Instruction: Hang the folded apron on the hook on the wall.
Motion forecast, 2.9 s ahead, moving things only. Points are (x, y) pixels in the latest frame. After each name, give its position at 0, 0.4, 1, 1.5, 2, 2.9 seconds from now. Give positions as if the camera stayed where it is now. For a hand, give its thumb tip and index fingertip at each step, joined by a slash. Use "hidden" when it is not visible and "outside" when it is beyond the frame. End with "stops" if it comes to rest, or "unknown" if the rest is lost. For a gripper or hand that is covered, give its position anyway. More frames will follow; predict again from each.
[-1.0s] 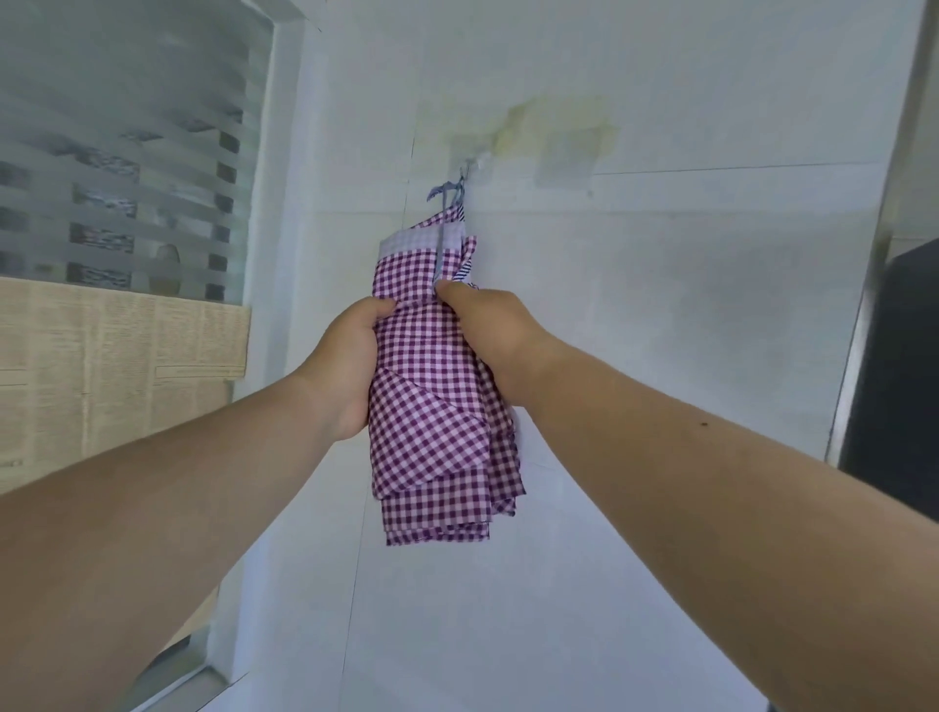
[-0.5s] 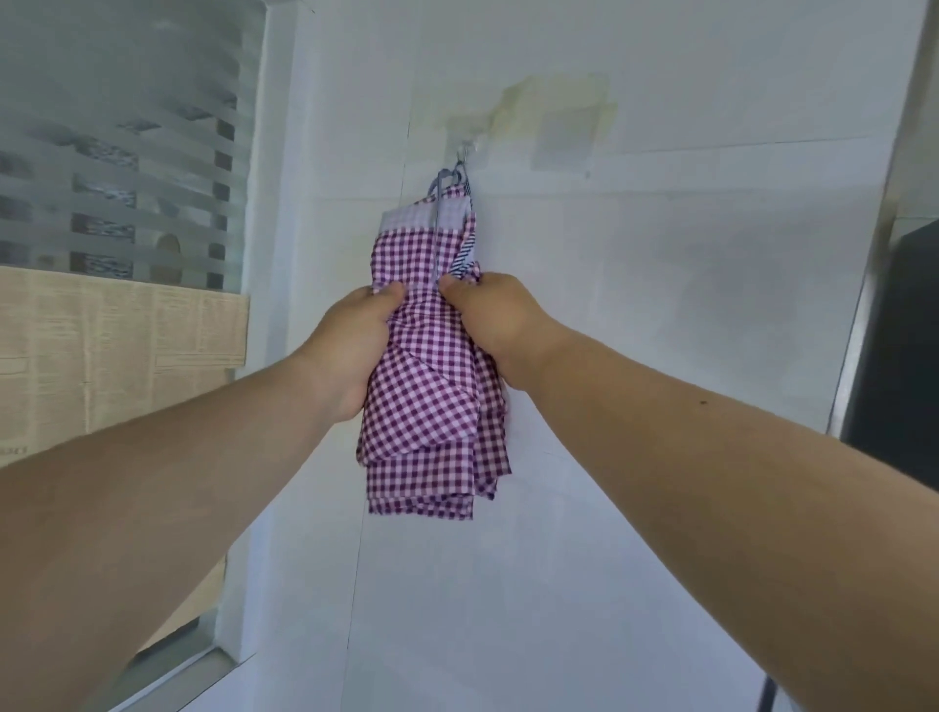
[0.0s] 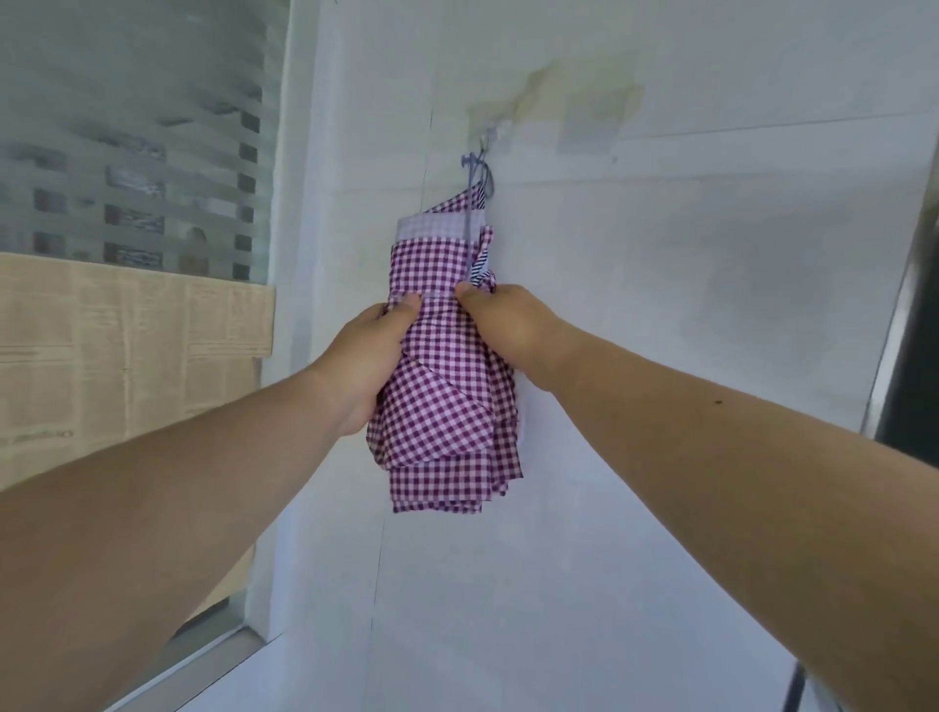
left hand: (416, 284)/(425, 306) (405, 286)/(419, 300) (413, 282)/(424, 298) (438, 338)/(449, 350) (433, 363)/(437, 367) (410, 389)/(411, 389)
right hand: (462, 284)/(455, 317) (465, 193)/(478, 178) (476, 203)/(482, 163) (453, 284)/(500, 278) (456, 364)/(477, 362) (440, 391)/(451, 395)

